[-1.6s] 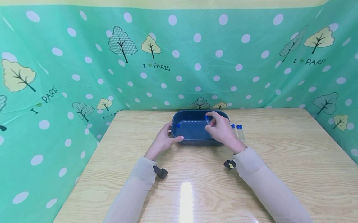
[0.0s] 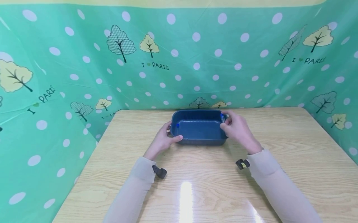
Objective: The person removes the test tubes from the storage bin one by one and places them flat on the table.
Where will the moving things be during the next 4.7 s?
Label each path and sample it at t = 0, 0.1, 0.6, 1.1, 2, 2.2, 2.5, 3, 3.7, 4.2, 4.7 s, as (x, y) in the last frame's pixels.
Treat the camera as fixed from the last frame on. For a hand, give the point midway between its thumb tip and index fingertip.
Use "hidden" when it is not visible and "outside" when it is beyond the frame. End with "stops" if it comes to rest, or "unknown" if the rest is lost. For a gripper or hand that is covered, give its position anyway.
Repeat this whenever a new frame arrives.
clear test tube with blue cap: (223, 120) (224, 119) (228, 119) (233, 119) (241, 123) (243, 124) (243, 127) (245, 130) stops
right hand: (222, 118) (223, 117) (227, 117) (231, 117) (239, 121) (241, 122) (242, 124) (243, 126) stops

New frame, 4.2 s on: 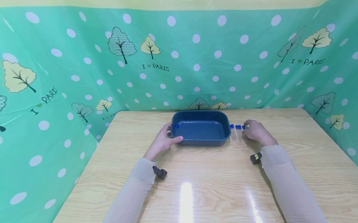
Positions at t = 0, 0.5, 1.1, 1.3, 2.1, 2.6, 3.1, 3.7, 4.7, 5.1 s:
right hand: (245, 128) (244, 128) (244, 127) (245, 127) (241, 120) (236, 119) (230, 120) (224, 121) (203, 121) (196, 122)

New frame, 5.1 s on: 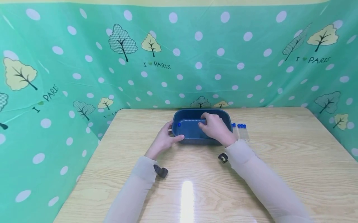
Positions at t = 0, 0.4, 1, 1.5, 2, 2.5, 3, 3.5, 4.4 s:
right hand: (198, 121) (192, 120) (186, 121) (180, 121) (177, 123) (175, 127) (176, 127) (178, 128) (177, 123)

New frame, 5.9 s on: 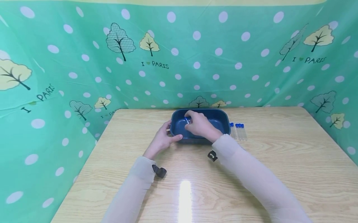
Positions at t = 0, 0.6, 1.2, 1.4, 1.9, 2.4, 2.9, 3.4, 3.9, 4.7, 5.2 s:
clear test tube with blue cap: (187, 121) (194, 121) (202, 121) (205, 122) (213, 121) (218, 121) (222, 121) (226, 119) (230, 118) (236, 118) (241, 120)
right hand: (184, 121) (191, 121) (199, 121) (202, 121) (210, 120) (216, 121) (219, 120) (224, 118) (229, 117) (235, 117) (239, 118)

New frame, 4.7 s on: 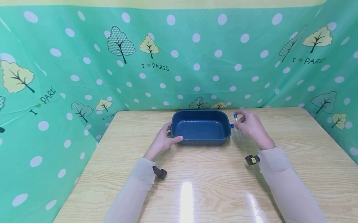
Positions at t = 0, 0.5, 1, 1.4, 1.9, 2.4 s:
clear test tube with blue cap: (236, 119) (241, 121) (245, 123) (247, 125) (247, 128) hidden
right hand: (235, 118) (239, 119) (243, 121) (246, 123) (246, 125) unknown

